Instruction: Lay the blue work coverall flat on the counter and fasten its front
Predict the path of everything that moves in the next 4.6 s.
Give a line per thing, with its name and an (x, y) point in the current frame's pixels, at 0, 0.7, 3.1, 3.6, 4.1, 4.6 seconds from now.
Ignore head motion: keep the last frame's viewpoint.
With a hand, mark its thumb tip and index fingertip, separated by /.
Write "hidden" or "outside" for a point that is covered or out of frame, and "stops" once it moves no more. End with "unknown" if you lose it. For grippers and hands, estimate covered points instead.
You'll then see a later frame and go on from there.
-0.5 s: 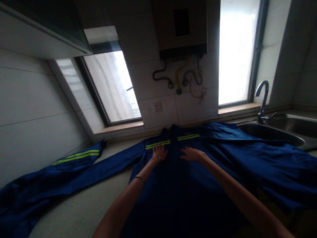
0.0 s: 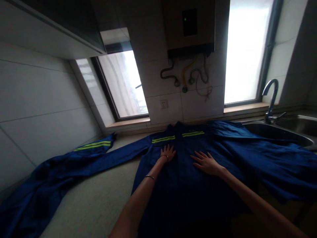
blue work coverall jacket with yellow chest stripes: (184, 171) (184, 171) (185, 171) (182, 164) (182, 162) (180, 161)
right hand: (194, 165)/(191, 156) (187, 230)/(178, 219) (204, 230)/(193, 220) (180, 139)/(178, 139) (176, 136)/(177, 135) (178, 133)/(177, 133)

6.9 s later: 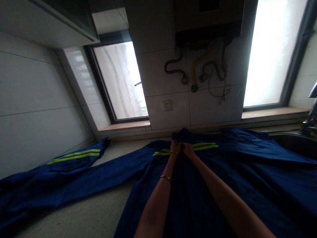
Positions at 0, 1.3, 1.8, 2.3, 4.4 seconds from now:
blue work coverall jacket with yellow chest stripes: (188, 184) (188, 184) (187, 184) (188, 184) (191, 193)
left hand: (181, 143)/(178, 141) (180, 145)/(179, 140) (181, 146)/(179, 141) (183, 146)/(183, 142) (161, 160)/(165, 159)

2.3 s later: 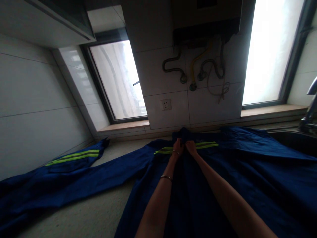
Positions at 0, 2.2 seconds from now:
blue work coverall jacket with yellow chest stripes: (188, 183) (192, 192)
left hand: (182, 146)/(182, 141) (160, 159)/(164, 158)
right hand: (188, 145)/(184, 146) (179, 151)/(178, 148)

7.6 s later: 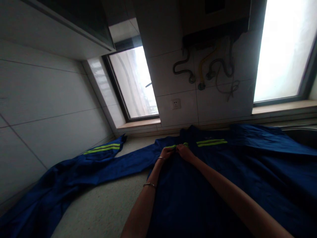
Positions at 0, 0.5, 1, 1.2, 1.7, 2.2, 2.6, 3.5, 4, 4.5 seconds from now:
left hand: (174, 152)/(172, 155) (176, 153)/(175, 153) (176, 153)/(177, 151) (177, 152)/(177, 149) (187, 161)/(178, 153) (214, 154)/(217, 155) (218, 151)/(216, 148) (213, 145)/(214, 145) (214, 144)/(215, 141) (214, 146)/(215, 144)
right hand: (177, 151)/(177, 151) (178, 151)/(177, 151) (178, 152)/(177, 152) (181, 146)/(180, 144) (222, 151)/(214, 147) (223, 151)/(215, 147) (222, 146)/(217, 147) stops

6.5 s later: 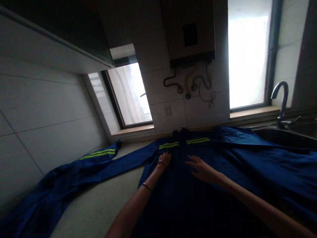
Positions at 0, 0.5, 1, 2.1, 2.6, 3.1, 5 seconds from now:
blue work coverall jacket with yellow chest stripes: (188, 177) (188, 177) (189, 185) (191, 190) (190, 191) (190, 192) (191, 185)
left hand: (171, 158)/(171, 156) (179, 191)/(180, 179) (171, 203)/(165, 207) (181, 184)/(183, 180) (187, 195)/(196, 195) (198, 202)/(197, 198) (155, 184)/(156, 172)
right hand: (194, 173)/(186, 163) (217, 235)/(196, 221) (220, 229)/(209, 222) (219, 193)/(212, 182) (211, 188)/(204, 176) (210, 197)/(200, 188) unknown

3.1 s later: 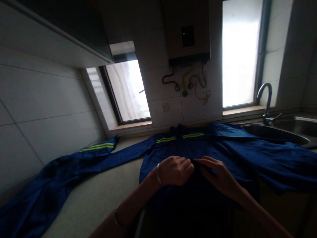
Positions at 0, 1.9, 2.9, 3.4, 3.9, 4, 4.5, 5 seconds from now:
blue work coverall jacket with yellow chest stripes: (185, 169) (186, 171) hidden hidden (183, 162) (183, 163) stops
left hand: (191, 170)/(190, 169) (154, 170)/(154, 161) unknown

